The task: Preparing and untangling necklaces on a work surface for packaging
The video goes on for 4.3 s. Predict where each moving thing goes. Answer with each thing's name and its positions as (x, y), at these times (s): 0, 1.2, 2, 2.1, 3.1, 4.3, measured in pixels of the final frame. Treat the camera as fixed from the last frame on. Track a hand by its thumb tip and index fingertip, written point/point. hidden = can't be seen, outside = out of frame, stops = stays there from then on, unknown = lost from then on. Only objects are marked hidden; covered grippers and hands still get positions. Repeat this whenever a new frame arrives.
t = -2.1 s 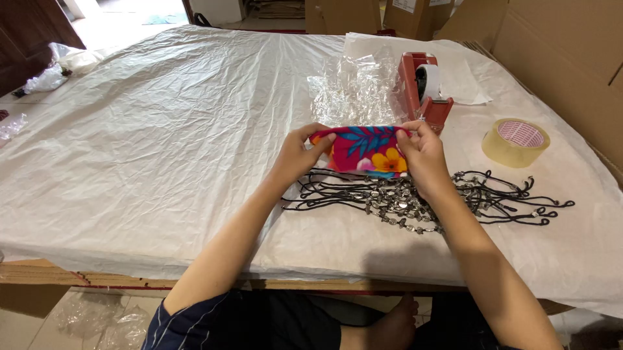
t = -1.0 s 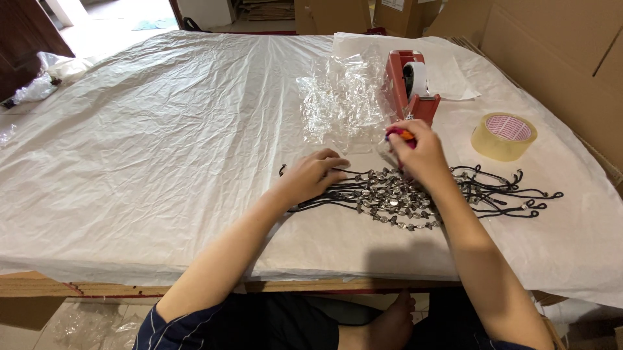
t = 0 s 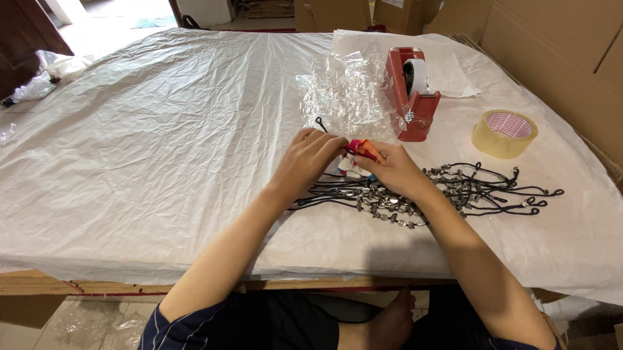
colorful floral cloth: (361, 153) (354, 161) (383, 136) (381, 145) (368, 166) (349, 160)
left hand: (344, 149)/(345, 144) (329, 142)/(330, 140) (310, 121)/(307, 118) (306, 117)/(303, 115) (304, 124)/(299, 109) (342, 159)/(339, 159)
right hand: (354, 157)/(349, 154) (357, 159)/(337, 150) (397, 127)/(389, 123) (390, 135)/(383, 129) (362, 148)/(356, 159) (344, 165)/(340, 156)

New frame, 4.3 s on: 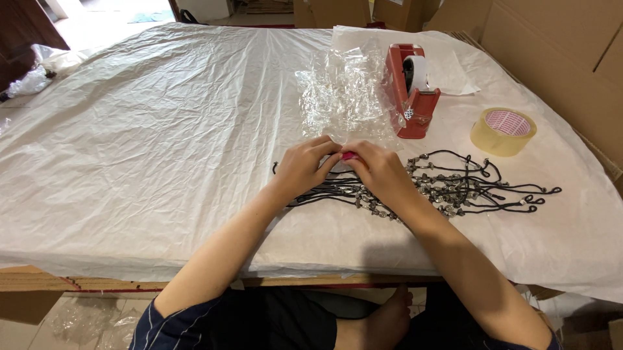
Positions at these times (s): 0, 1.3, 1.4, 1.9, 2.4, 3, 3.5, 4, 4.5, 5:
colorful floral cloth: (349, 157) (359, 152) (373, 140) (354, 157) (353, 165) (359, 156) (359, 149) (363, 151) (354, 158) (381, 135)
black cord necklace with silver beads: (387, 165) (383, 161) (381, 159) (379, 162) (378, 166) (374, 157) (372, 155) (377, 164) (374, 167) (372, 169)
left hand: (343, 156)/(339, 155) (341, 151)/(341, 146) (340, 149)/(340, 144) (338, 144)/(340, 139) (341, 147)/(340, 143) (334, 136)/(330, 134) (328, 130)/(325, 129) (346, 165)/(347, 145) (342, 161)/(343, 150) (336, 153)/(345, 138)
right hand: (344, 161)/(341, 152) (364, 140)/(358, 142) (382, 128)/(370, 132) (356, 141)/(338, 140) (342, 162)/(338, 163) (349, 153)/(353, 164) (362, 144)/(358, 149) (354, 151)/(355, 149) (346, 159)/(344, 152) (375, 130)/(368, 140)

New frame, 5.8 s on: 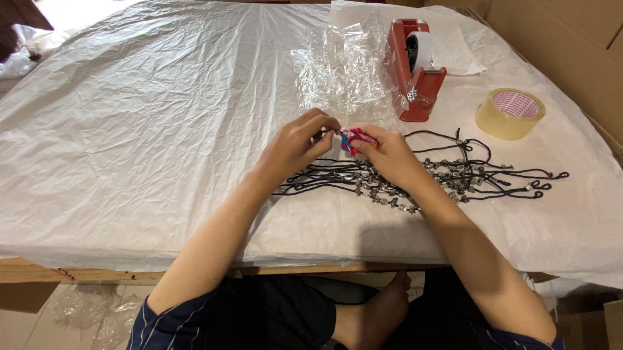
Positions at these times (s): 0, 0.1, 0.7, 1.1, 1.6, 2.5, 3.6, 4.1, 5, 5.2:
colorful floral cloth: (354, 140) (360, 136) (363, 131) (350, 148) (391, 117) (384, 113) (358, 129) (353, 142) (349, 142) (349, 134)
black cord necklace with silver beads: (370, 145) (371, 141) (371, 147) (364, 148) (368, 156) (358, 160) (343, 159) stops
right hand: (349, 143)/(346, 140) (356, 139)/(355, 139) (362, 132)/(360, 131) (344, 147)/(342, 149) (397, 103)/(381, 112) (389, 113)/(382, 104) (366, 120)/(361, 123) (365, 127)/(363, 125) (364, 122)/(351, 130) (361, 129)/(359, 117)

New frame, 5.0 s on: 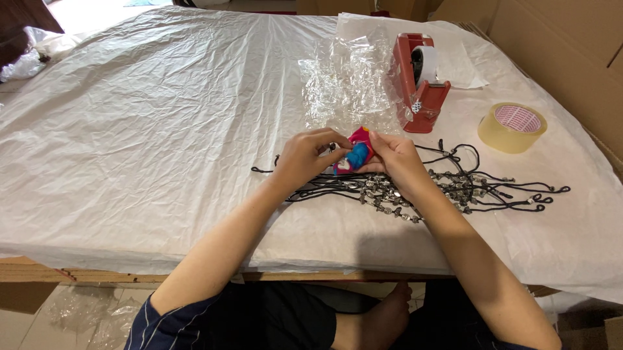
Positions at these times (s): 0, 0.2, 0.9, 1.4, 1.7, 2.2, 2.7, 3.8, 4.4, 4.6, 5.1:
colorful floral cloth: (356, 152) (357, 144) (351, 157) (366, 147) (355, 147) (374, 139) (352, 159) (365, 136) (357, 144) (354, 151) (365, 146)
black cord necklace with silver beads: (349, 167) (347, 167) (347, 169) (349, 167) (348, 167) (345, 165) (342, 147) (354, 148) (347, 144) (345, 149) (354, 149)
left hand: (347, 151)/(349, 146) (342, 144)/(351, 139) (348, 159)/(343, 133) (353, 159)/(353, 141) (349, 149)/(352, 148) (338, 143)/(349, 133) (341, 148)/(357, 144) (350, 140)/(347, 141) (344, 137)/(342, 140) (349, 145)/(345, 143) (350, 152)/(349, 149)
right hand: (371, 133)/(358, 140) (369, 139)/(366, 128) (357, 156)/(354, 143) (365, 146)/(368, 130) (353, 155)/(346, 139) (372, 138)/(371, 130) (344, 180)/(343, 158) (376, 136)/(371, 112) (363, 157)/(356, 131) (347, 166)/(351, 133) (359, 141)/(360, 151)

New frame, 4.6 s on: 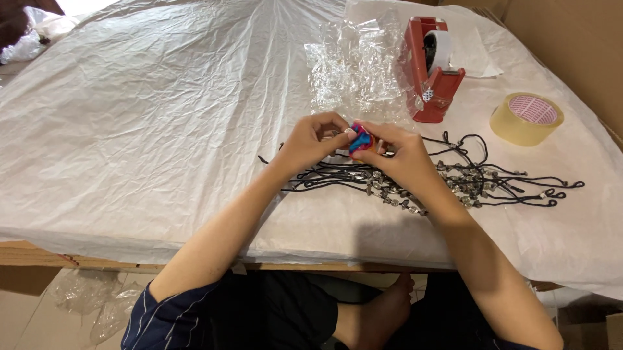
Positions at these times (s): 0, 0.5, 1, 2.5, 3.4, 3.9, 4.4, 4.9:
colorful floral cloth: (362, 140) (373, 136) (386, 120) (370, 131) (384, 129) (374, 141) (400, 117) (365, 147)
left hand: (357, 133)/(352, 132) (358, 142)/(357, 138) (336, 114)/(336, 119) (350, 139)/(351, 129) (348, 136)/(348, 125) (352, 135)/(351, 126) (346, 127)/(349, 123) (347, 129)/(347, 123)
right hand: (354, 156)/(359, 122) (367, 130)/(368, 140) (387, 123)/(380, 112) (382, 118)/(368, 140) (375, 115)/(374, 138) (355, 144)/(360, 149) (403, 104)/(387, 111) (353, 154)/(352, 149)

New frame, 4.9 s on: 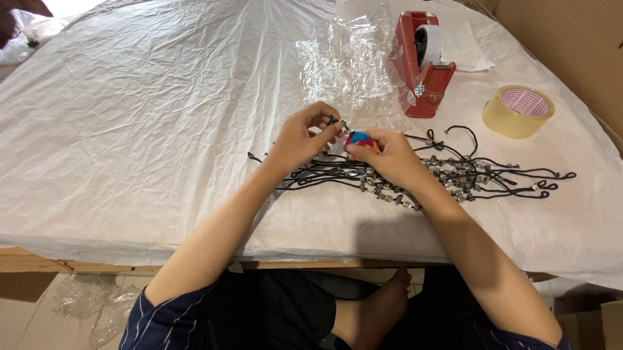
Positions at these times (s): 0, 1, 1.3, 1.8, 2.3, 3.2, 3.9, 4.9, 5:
colorful floral cloth: (360, 143) (370, 122) (360, 136) (365, 136) (363, 134) (367, 140) (378, 120) (375, 135) (389, 128)
left hand: (341, 124)/(341, 118) (345, 134)/(349, 125) (341, 134)/(344, 129) (336, 137)/(339, 134) (338, 129)/(341, 123) (351, 145)/(352, 144) (341, 123)/(351, 125) (339, 123)/(338, 128) (334, 120)/(334, 125)
right hand: (348, 150)/(348, 145) (372, 115)/(366, 120) (347, 146)/(349, 144) (355, 140)/(361, 148) (368, 124)/(359, 141) (352, 139)/(357, 149) (378, 117)/(367, 117) (359, 142)/(359, 134) (370, 126)/(370, 129)

